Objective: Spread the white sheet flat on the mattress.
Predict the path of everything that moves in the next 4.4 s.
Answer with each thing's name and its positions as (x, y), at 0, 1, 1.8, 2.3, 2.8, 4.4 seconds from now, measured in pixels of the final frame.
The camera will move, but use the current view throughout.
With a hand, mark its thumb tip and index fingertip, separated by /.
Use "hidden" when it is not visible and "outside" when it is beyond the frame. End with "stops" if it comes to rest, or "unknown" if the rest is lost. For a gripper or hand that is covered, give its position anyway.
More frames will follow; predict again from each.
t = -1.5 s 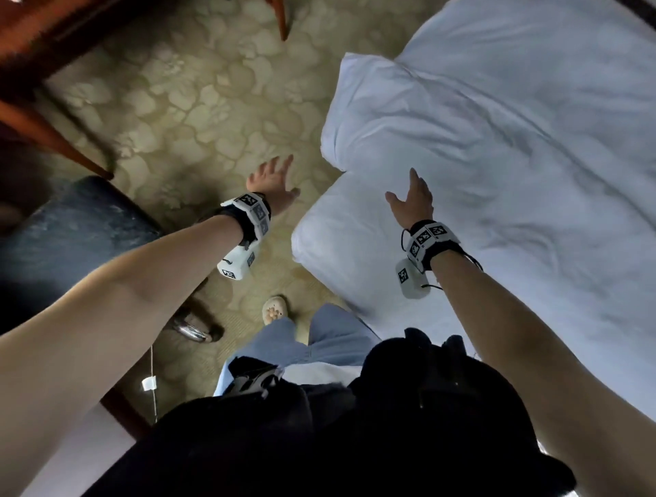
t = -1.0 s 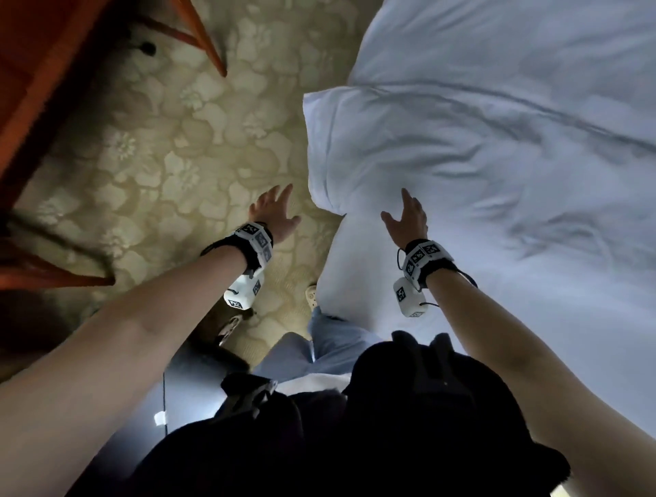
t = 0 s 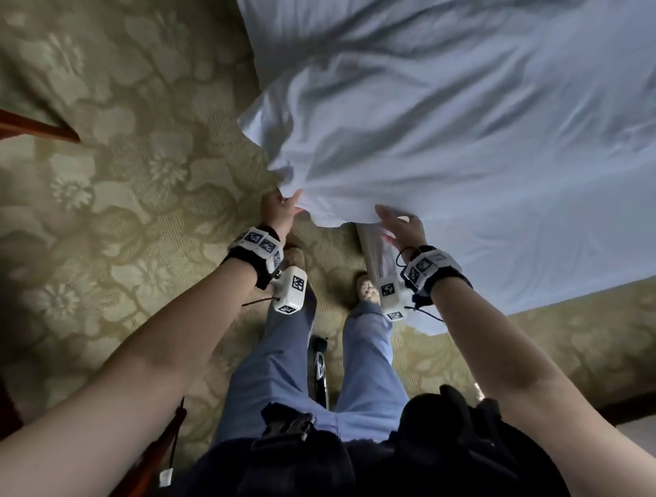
white duvet: (451, 97) outside outside (454, 32) outside outside
left hand: (303, 193)/(301, 205) (346, 196)/(352, 188) (339, 126)/(329, 114) (277, 217)/(274, 232) (246, 122)/(279, 143) outside
right hand: (372, 210)/(379, 215) (407, 123)/(395, 110) (426, 91)/(435, 95) (364, 151)/(365, 164) (368, 133)/(374, 132) (354, 31)/(343, 64)

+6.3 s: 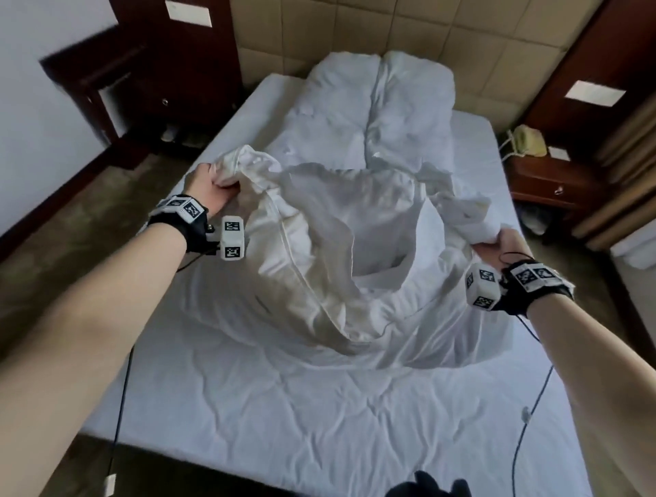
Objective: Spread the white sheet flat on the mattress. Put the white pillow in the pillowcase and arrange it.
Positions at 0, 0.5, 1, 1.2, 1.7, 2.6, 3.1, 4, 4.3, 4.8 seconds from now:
white duvet: (354, 215) (353, 208) (347, 225) (347, 226) (348, 219) (354, 209) (358, 212) (376, 193) stops
left hand: (241, 186)/(222, 181) (283, 158)/(269, 160) (271, 157)/(274, 157) (306, 164)/(306, 160) (320, 190)/(318, 192) (318, 126)/(316, 133) (314, 168)/(307, 164) (187, 253)/(183, 228) (33, 300)/(36, 269) outside

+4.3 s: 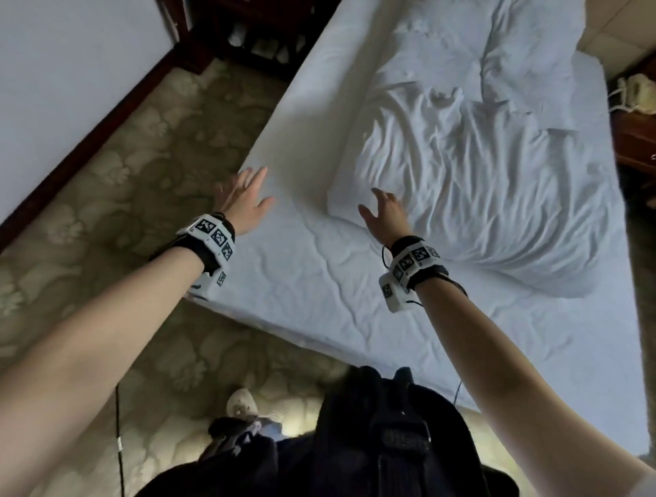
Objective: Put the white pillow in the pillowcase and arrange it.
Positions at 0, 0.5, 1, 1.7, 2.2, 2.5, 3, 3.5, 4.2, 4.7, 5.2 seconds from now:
white duvet: (477, 133) (477, 133) (477, 133) (477, 133) (477, 133) (477, 133) (473, 144) (472, 147) stops
left hand: (270, 198)/(263, 170) (196, 150)/(195, 121) (154, 76)/(162, 54) (213, 19)/(231, 2) (307, 8)/outside (347, 23)/(368, 19) (385, 86)/(396, 91) (405, 68)/(397, 67) (381, 14)/(385, 20) outside outside
right hand: (361, 206)/(375, 190) (275, 159)/(296, 148) (228, 105)/(255, 103) (261, 59)/(286, 66) (330, 62)/(349, 76) (347, 78)/(357, 98) (380, 122)/(367, 144) (366, 120)/(365, 123) (380, 33)/(385, 44) outside outside

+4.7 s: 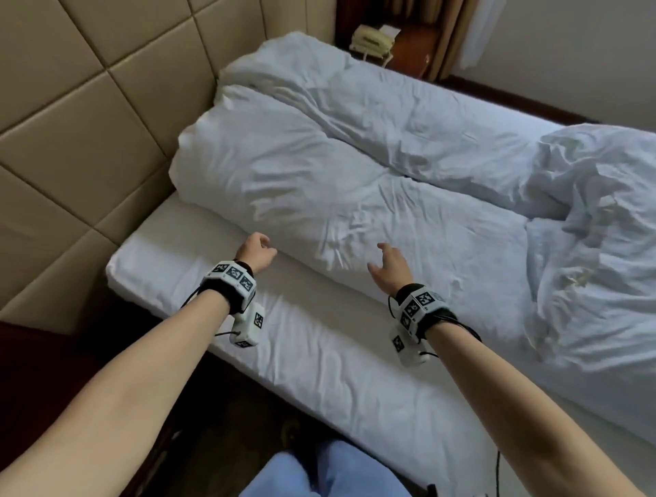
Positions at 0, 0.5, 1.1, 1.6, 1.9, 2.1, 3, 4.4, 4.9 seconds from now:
white duvet: (430, 200) (430, 200) (313, 135) (291, 121) (296, 111) (324, 108) (354, 130) (485, 177) (518, 214)
left hand: (273, 250)/(266, 242) (208, 183)/(183, 183) (193, 157)/(193, 186) (193, 150)/(199, 161) (211, 109)/(214, 114) (257, 73)/(261, 72) (260, 53)/(254, 71) (479, 126)/(481, 115) (471, 203)/(479, 186)
right hand: (371, 264)/(380, 245) (292, 196)/(300, 172) (252, 142)/(257, 120) (237, 134)/(246, 118) (217, 151)/(243, 138) (243, 134)/(285, 89) (321, 147)/(324, 142) (441, 223)/(444, 223) (438, 270)/(445, 265)

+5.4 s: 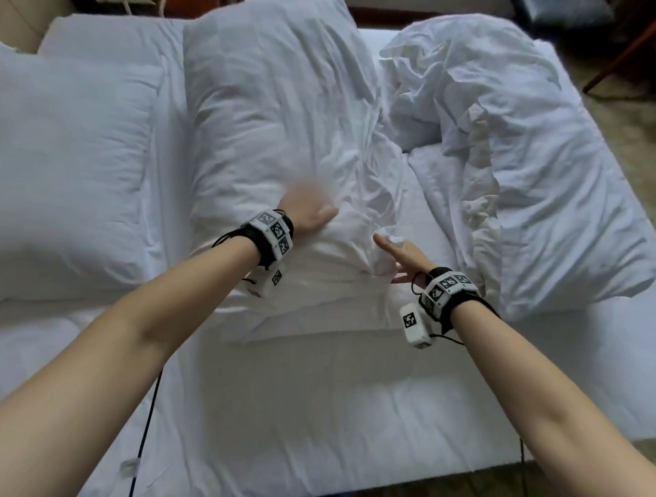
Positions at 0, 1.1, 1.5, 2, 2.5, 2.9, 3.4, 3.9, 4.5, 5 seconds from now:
white duvet: (395, 174) (395, 163) (375, 175) (377, 194) (435, 180) (545, 172) outside (637, 161) (622, 162) (583, 164)
left hand: (335, 208)/(328, 188) (251, 261)/(204, 267) (237, 275)/(214, 286) (239, 264)/(241, 255) (283, 132)/(263, 168) (413, 85)/(404, 77) outside outside outside (636, 106)/(637, 46)
right hand: (365, 240)/(373, 245) (304, 271)/(288, 243) (278, 328)/(275, 261) (249, 342)/(263, 264) (354, 233)/(360, 234) (578, 201)/(552, 195) outside outside outside (639, 235)/outside

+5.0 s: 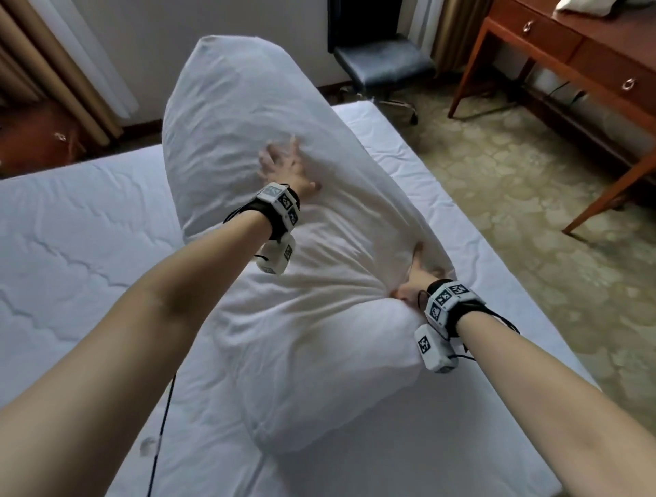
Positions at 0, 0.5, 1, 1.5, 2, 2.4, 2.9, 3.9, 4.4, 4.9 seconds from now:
white duvet: (302, 246) (335, 222) (337, 215) (334, 218) (336, 226) (348, 234) (336, 227) (322, 218) (331, 227) (340, 237)
left hand: (317, 185)/(292, 138) (372, 178)/(348, 124) (388, 191)/(365, 152) (381, 198)/(364, 159) (381, 200)/(367, 176) (366, 254)/(342, 203) (325, 196)/(313, 190) (328, 151)/(316, 132) unknown
right hand: (390, 296)/(421, 244) (403, 293)/(434, 245) (392, 290)/(420, 251) (395, 289)/(418, 254) (403, 288)/(425, 251) (419, 272)/(421, 260) (367, 203)/(362, 157) (370, 225)/(369, 181) unknown

